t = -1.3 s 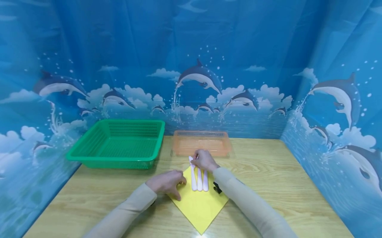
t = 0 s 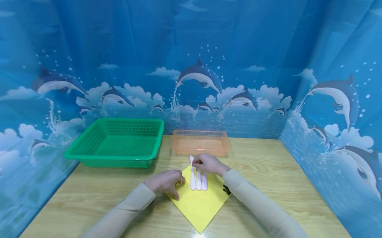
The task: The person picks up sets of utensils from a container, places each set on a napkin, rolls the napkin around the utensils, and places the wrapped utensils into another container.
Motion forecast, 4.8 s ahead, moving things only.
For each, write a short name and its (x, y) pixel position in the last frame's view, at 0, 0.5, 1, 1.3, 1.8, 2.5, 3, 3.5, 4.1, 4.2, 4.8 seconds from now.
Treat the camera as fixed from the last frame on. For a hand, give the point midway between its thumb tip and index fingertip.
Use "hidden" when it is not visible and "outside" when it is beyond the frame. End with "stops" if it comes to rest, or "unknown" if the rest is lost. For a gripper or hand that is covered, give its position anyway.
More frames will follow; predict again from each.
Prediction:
yellow napkin: (200, 196) (200, 196) (200, 196) (200, 196) (199, 196) (198, 194) (198, 190) (199, 181) stops
left hand: (179, 194) (183, 195) (183, 205) (180, 208) (179, 206) (180, 193) (183, 197) (184, 182) (186, 177) stops
right hand: (192, 167) (198, 167) (202, 178) (204, 185) (210, 193) (209, 196) (209, 191) (214, 180) (207, 176) stops

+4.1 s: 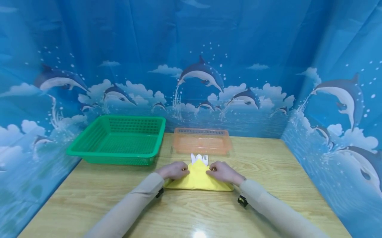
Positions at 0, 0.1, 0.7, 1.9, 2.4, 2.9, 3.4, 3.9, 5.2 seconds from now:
left hand: (186, 175) (186, 175) (186, 174) (206, 181) stops
right hand: (208, 175) (208, 174) (208, 173) (207, 171) (207, 172) (208, 176) (208, 184) (207, 185) (210, 187)

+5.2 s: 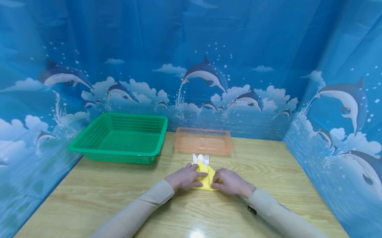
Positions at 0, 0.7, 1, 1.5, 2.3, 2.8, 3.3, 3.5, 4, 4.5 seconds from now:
yellow napkin: (205, 178) (206, 179) (207, 178) (205, 179) (200, 177) (198, 180) stops
left hand: (205, 181) (205, 181) (205, 181) (206, 180) (199, 180) (197, 175) (193, 181) (192, 183) (189, 184) (188, 185)
right hand: (212, 187) (215, 181) (213, 179) (206, 177) (205, 178) (198, 175) (197, 175) (197, 173) (196, 174) (194, 174)

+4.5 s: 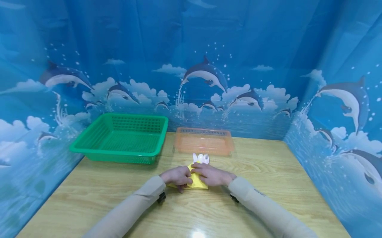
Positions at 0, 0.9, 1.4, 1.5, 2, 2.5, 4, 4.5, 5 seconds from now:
left hand: (188, 184) (185, 186) (183, 184) (184, 184) (185, 183) (186, 183) (180, 180) (184, 180) (191, 178)
right hand: (194, 174) (191, 176) (190, 178) (190, 179) (189, 182) (190, 179) (188, 185) (191, 181) (194, 182)

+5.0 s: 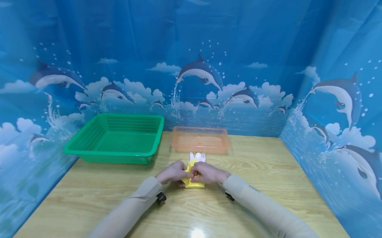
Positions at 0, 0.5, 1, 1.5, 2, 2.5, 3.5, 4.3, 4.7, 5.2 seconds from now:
yellow napkin: (192, 177) (194, 176) (196, 175) (196, 176) (199, 176) (196, 175) (194, 177) (192, 157) stops
white plastic knife: (192, 157) (192, 157) (192, 157) (190, 157) (190, 156) (191, 156) (187, 154) (186, 136) stops
white plastic spoon: (198, 157) (198, 157) (198, 157) (196, 156) (196, 156) (197, 156) (193, 155) (193, 136) (190, 137) (193, 138)
white plastic fork: (204, 157) (204, 157) (204, 157) (202, 157) (202, 158) (202, 158) (196, 158) (199, 138) stops
left hand: (188, 177) (193, 179) (193, 176) (195, 174) (194, 169) (190, 175) (194, 177) (196, 161) stops
right hand: (191, 181) (195, 181) (193, 178) (196, 176) (199, 174) (202, 183) (201, 187) (199, 169) stops

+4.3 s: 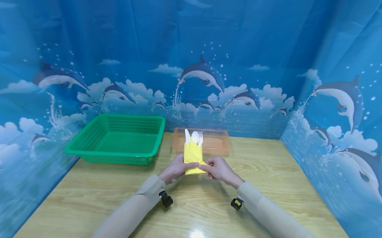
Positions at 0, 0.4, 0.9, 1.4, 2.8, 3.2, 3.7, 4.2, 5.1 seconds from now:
left hand: (197, 162) (197, 162) (198, 162) (200, 168) (201, 159) (201, 157) (203, 158) (203, 158) (201, 162)
right hand: (200, 170) (200, 170) (200, 173) (200, 174) (206, 166) (204, 164) (202, 161) (202, 164) (198, 168)

